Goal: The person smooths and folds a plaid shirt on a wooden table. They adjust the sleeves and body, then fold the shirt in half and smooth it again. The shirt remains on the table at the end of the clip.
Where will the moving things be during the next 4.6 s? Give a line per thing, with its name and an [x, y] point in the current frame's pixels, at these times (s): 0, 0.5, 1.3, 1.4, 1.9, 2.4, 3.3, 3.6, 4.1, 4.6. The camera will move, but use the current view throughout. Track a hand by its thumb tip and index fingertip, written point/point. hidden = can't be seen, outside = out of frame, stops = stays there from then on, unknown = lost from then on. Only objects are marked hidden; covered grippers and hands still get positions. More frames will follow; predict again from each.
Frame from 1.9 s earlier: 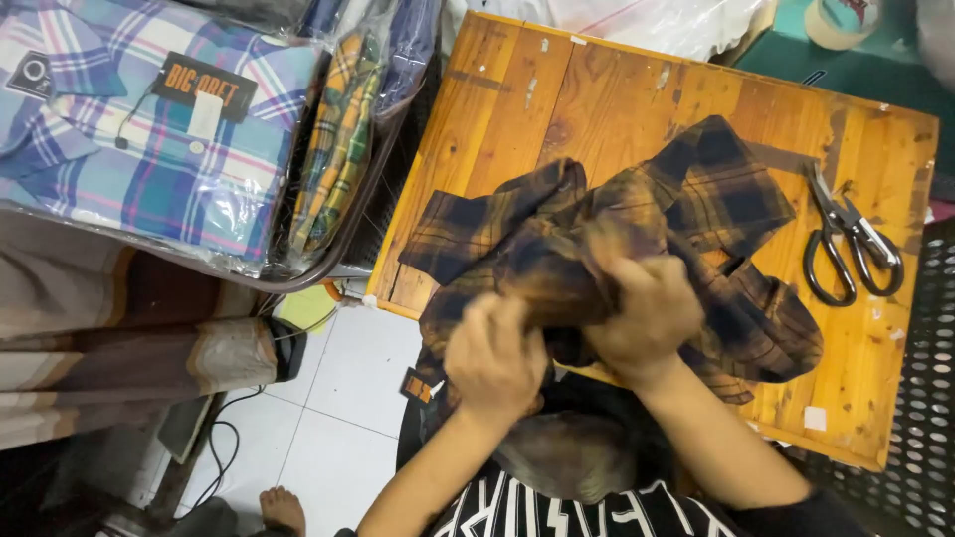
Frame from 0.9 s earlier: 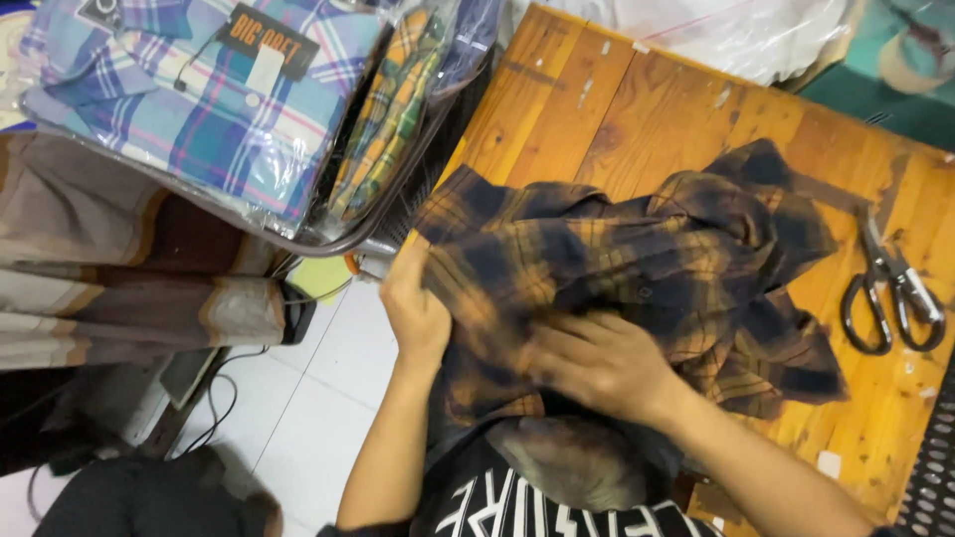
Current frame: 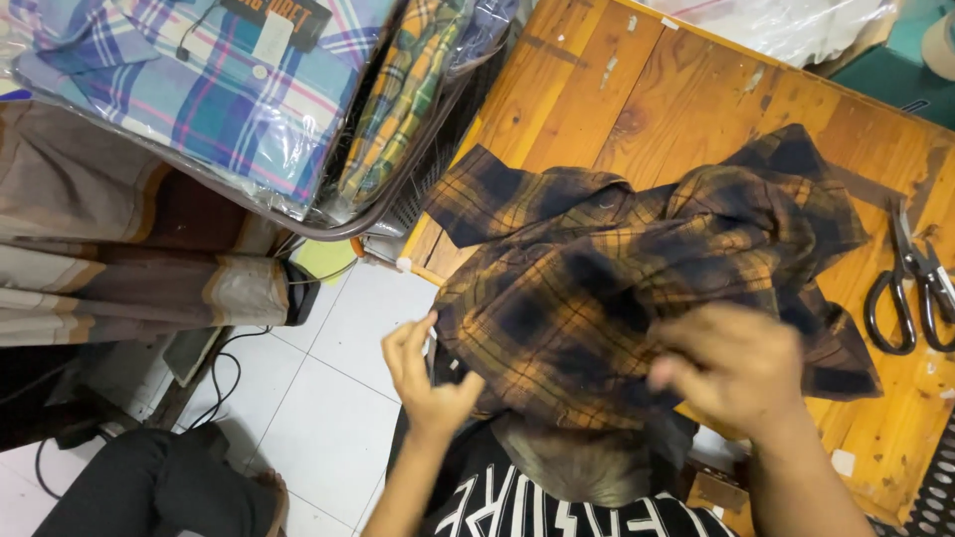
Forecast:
navy and orange plaid shirt: [634, 283] [629, 288] [629, 282] [630, 281] [636, 279] [635, 280] [688, 173] [671, 197] [679, 202] [681, 198]
left hand: [472, 357]/[431, 317] [501, 360]/[503, 356] [499, 345]/[513, 356] [501, 338]/[519, 349] [502, 342]/[513, 362] [527, 351]/[528, 361] [615, 153]/[586, 83] [578, 261]/[542, 157] [594, 249]/[562, 164] [572, 202]/[540, 138]
right hand: [645, 368]/[655, 338] [644, 281]/[662, 271] [588, 291]/[580, 277] [584, 292]/[574, 278] [549, 290]/[558, 279] [520, 269]/[519, 263] [803, 64]/[848, 17] [687, 289]/[695, 184] [602, 254]/[607, 186] [579, 239]/[581, 180]

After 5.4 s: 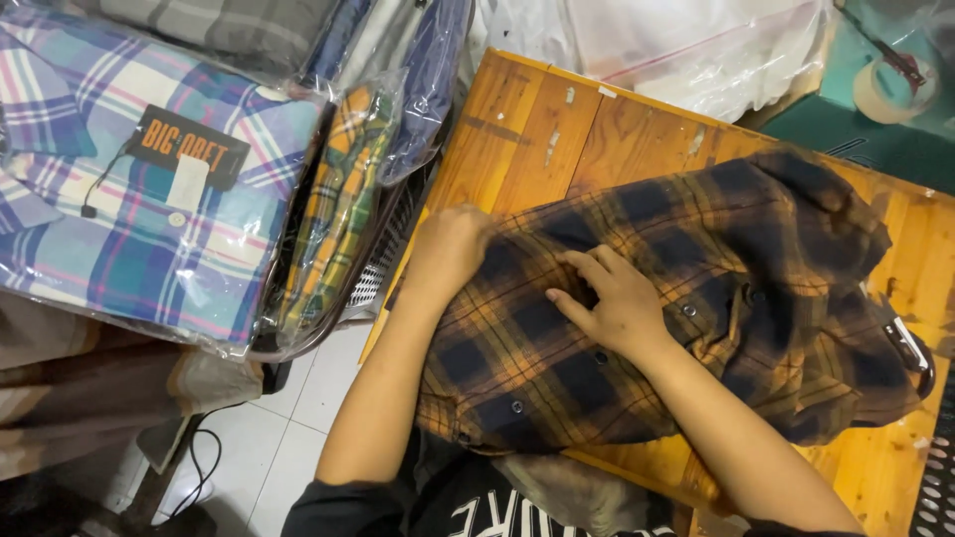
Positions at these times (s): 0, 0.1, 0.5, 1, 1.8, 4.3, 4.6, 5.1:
navy and orange plaid shirt: [664, 306] [667, 304] [659, 307] [658, 297] [666, 294] [647, 302] [656, 278] [642, 300]
left hand: [484, 229]/[494, 234] [448, 219]/[456, 216] [500, 247]/[489, 196] [497, 272]/[500, 225] [511, 230]/[510, 223] [580, 358]/[502, 283] [581, 389]/[549, 319] [568, 410]/[591, 375]
right hand: [554, 293]/[562, 258] [555, 294]/[563, 258] [579, 250]/[586, 203] [544, 287]/[557, 234] [589, 279]/[561, 235] [748, 171]/[744, 170] [637, 312]/[597, 292] [778, 283]/[797, 253]

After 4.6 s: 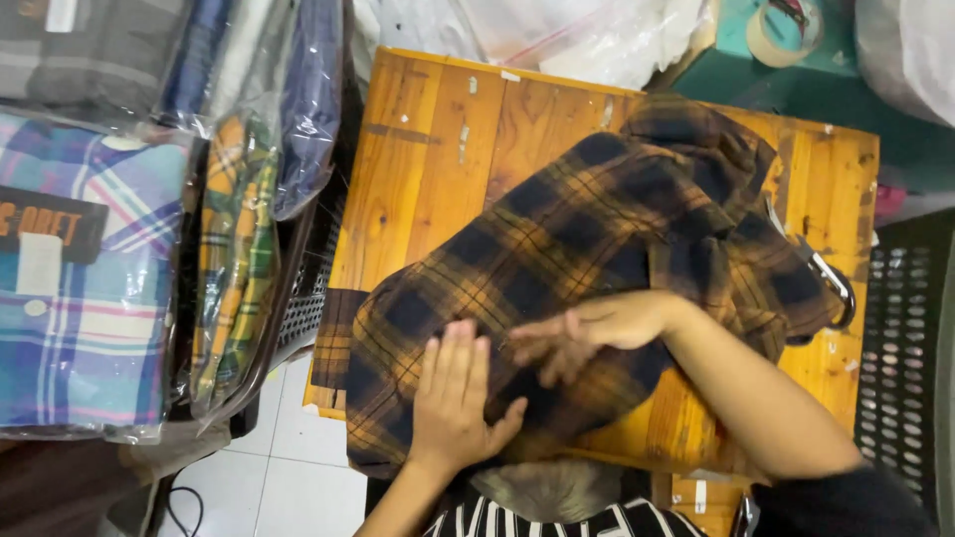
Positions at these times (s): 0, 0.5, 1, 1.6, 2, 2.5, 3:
navy and orange plaid shirt: [575, 276] [570, 296] [580, 316] [580, 318] [572, 321] [571, 318] [565, 311]
left hand: [523, 400]/[476, 339] [515, 423]/[530, 384] [464, 421]/[456, 360] [535, 470]/[505, 425] [440, 414]/[435, 411] [458, 403]/[438, 369] [432, 381]/[435, 361]
right hand: [561, 314]/[521, 299] [696, 254]/[708, 221] [688, 283]/[708, 244] [734, 359]/[729, 366] [704, 385]/[698, 415] [472, 391]/[472, 368] [471, 386]/[470, 382]

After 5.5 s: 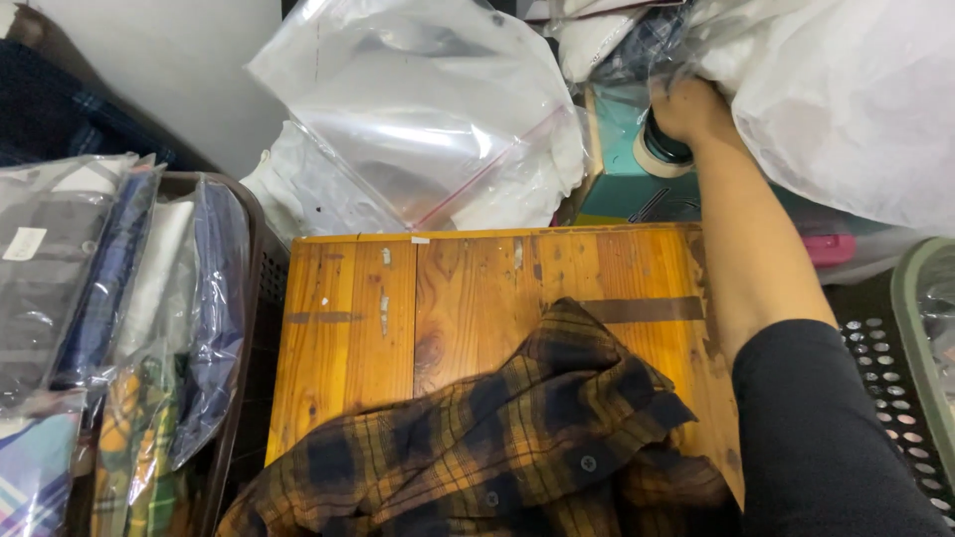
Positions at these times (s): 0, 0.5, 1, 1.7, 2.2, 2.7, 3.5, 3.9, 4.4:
navy and orange plaid shirt: hidden [457, 530] outside [563, 507] [557, 442] [551, 389] [534, 444] [529, 426] [527, 426]
right hand: [649, 80]/[665, 92] [589, 429]/[565, 363] [954, 464]/[930, 432] [845, 406]/[825, 380] unknown

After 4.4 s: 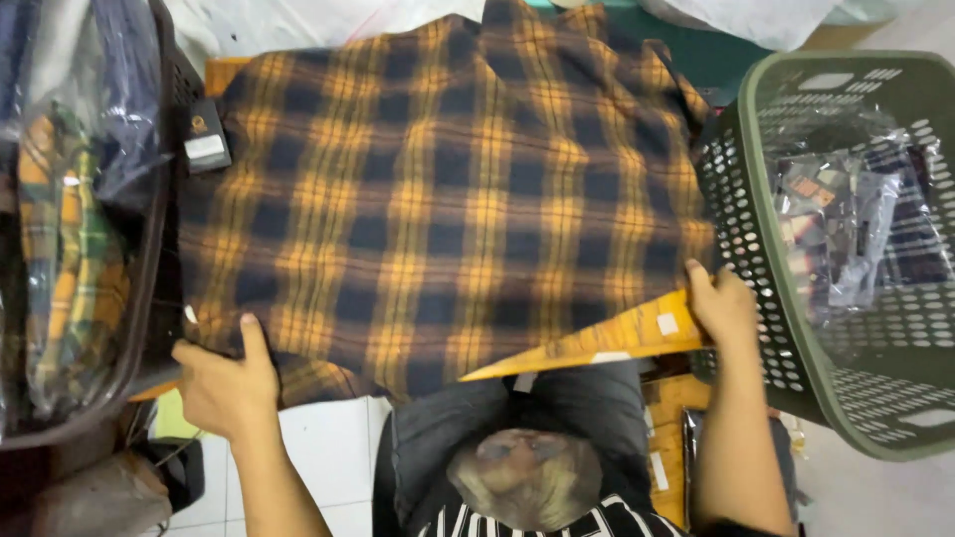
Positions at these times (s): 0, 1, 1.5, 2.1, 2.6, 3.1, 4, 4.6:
navy and orange plaid shirt: [448, 201] [474, 209] [487, 182] [455, 214] [452, 214] [438, 209] [478, 286] [487, 340]
left hand: [246, 320]/[194, 355] [302, 76]/[278, 83] [230, 35]/[225, 35] [483, 339]/[470, 303] [429, 311]/[436, 298] [372, 281]/[377, 273] [235, 440]/[196, 456] [250, 509]/[208, 514]
right hand: [690, 260]/[707, 296] [671, 91]/[694, 67] outside [719, 191]/[746, 228] [830, 136]/[808, 90] [689, 181]/[723, 121] [788, 379]/[800, 344] [726, 380]/[745, 345]

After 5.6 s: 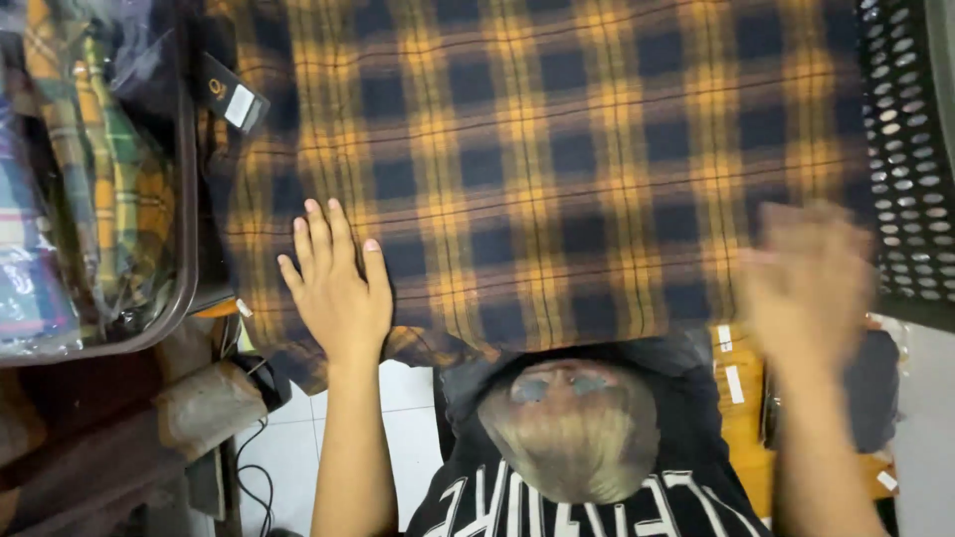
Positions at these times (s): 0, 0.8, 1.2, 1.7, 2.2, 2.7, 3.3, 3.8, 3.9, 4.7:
navy and orange plaid shirt: [530, 172] [532, 156] [543, 133] [553, 129] [583, 98] [562, 105] [566, 129] [550, 141] [548, 139] [543, 151]
left hand: [369, 246]/[333, 204] [409, 274]/[363, 225] [415, 188]/[394, 152] [402, 183]/[372, 131] [497, 183]/[485, 131] [379, 254]/[335, 219] [620, 249]/[628, 209] [257, 414]/[219, 418] [341, 350]/[308, 335] [532, 348]/[469, 306]
right hand: [737, 259]/[754, 213] [586, 187]/[603, 136] [636, 177]/[662, 140] [702, 155]/[717, 96] [695, 170]/[724, 105] [820, 218]/[856, 164] [853, 205]/[867, 162] [839, 208]/[856, 164] [840, 207]/[859, 163] [767, 248]/[793, 192]

